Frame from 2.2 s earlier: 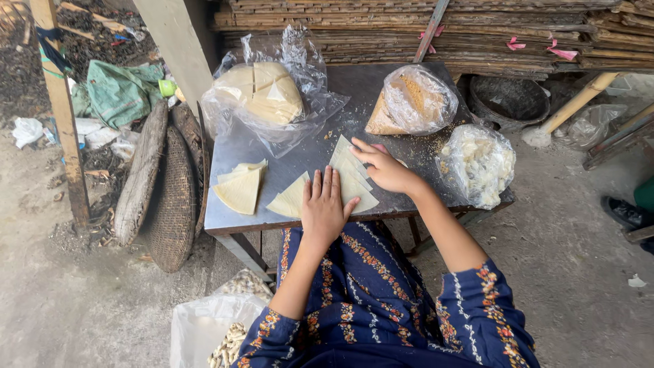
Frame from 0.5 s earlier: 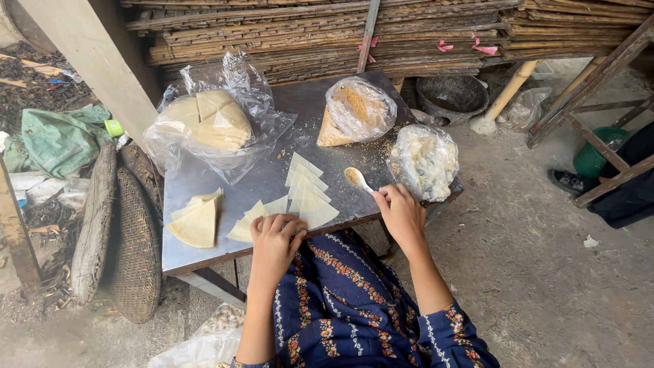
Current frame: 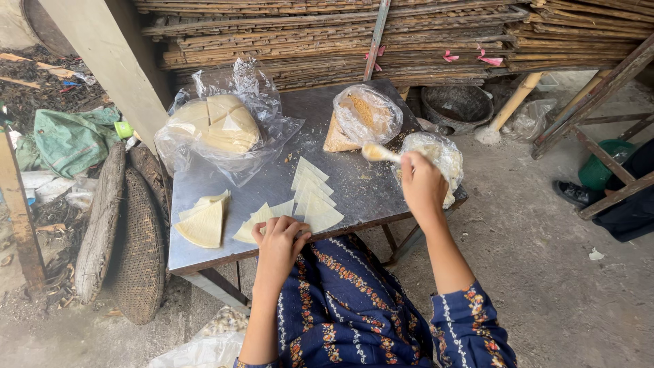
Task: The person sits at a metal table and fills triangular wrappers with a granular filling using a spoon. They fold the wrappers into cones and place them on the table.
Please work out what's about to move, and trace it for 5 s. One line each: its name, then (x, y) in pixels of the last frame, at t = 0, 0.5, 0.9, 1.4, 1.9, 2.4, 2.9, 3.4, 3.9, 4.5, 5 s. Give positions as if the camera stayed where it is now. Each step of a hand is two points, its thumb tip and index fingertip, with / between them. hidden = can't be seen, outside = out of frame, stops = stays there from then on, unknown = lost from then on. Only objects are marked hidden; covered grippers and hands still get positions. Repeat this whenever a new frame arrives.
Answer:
white plastic spoon: (383, 154) (376, 161) (369, 166) (361, 174) (335, 210) (336, 208) (339, 204) (368, 194) stops
left hand: (309, 233)/(306, 227) (310, 235)/(308, 229) (307, 237)/(307, 233) (307, 225)/(305, 224) (307, 228)/(311, 219) (310, 228)/(310, 225) (313, 227)/(312, 220) (320, 230)/(319, 219) (320, 231)/(318, 224) (316, 219)/(315, 217) (314, 210)/(313, 204)
right hand: (404, 160)/(402, 161) (376, 129)/(372, 127) (405, 121)/(399, 122) (383, 175)/(377, 178) (357, 209)/(356, 207) (357, 211)/(357, 208) (361, 210)/(361, 207) (368, 201)/(376, 186) (332, 224)/(333, 212) (325, 223)/(325, 216) (319, 206)/(320, 203)

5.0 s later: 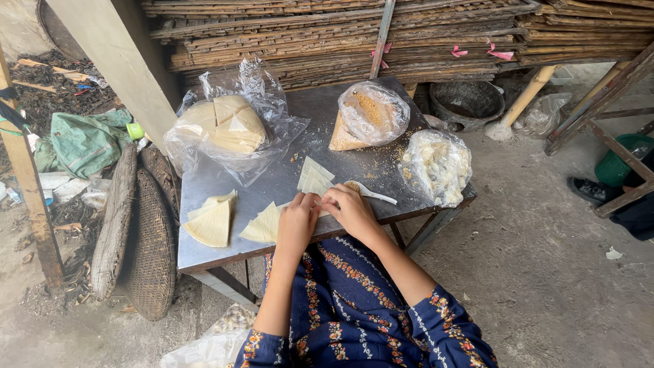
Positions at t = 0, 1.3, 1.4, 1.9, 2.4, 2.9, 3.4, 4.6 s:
white plastic spoon: (367, 191) (367, 191) (367, 191) (367, 191) (367, 191) (367, 191) (367, 191) (322, 196)
left hand: (319, 209)/(318, 202) (318, 210)/(316, 207) (318, 206)/(315, 205) (316, 206)/(316, 200) (317, 207)/(313, 195) (315, 206)/(312, 191) (312, 203)/(312, 189) (211, 353)/(194, 362)
right hand: (324, 205)/(326, 202) (323, 207)/(322, 202) (322, 209)/(323, 200) (323, 206)/(324, 198) (325, 199)/(321, 197) (325, 194)/(317, 191) (335, 193)/(335, 174) (347, 201)/(342, 193)

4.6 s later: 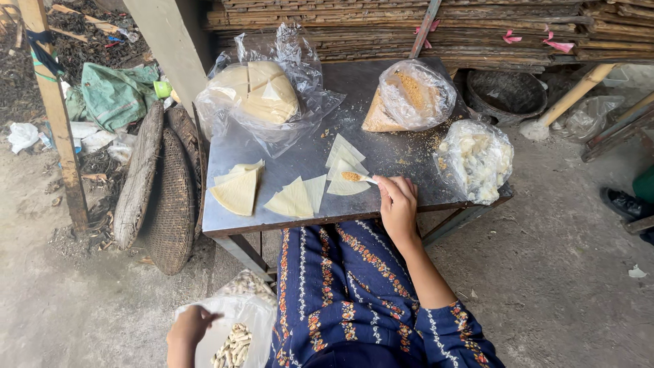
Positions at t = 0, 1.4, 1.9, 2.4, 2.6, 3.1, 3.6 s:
white plastic spoon: (362, 178) (397, 172) stops
left hand: (224, 315)/(207, 321) (330, 218)/(326, 203) (339, 186)/(335, 183) (347, 193)/(352, 182) (346, 195)/(350, 184) (352, 202)/(351, 197) (350, 210)/(349, 203)
right hand: (380, 185)/(376, 176) (366, 190)/(371, 188) (362, 191)/(368, 182) (365, 190)/(370, 174) (368, 189)/(372, 181) (367, 201)/(368, 196) (358, 215)/(360, 203)

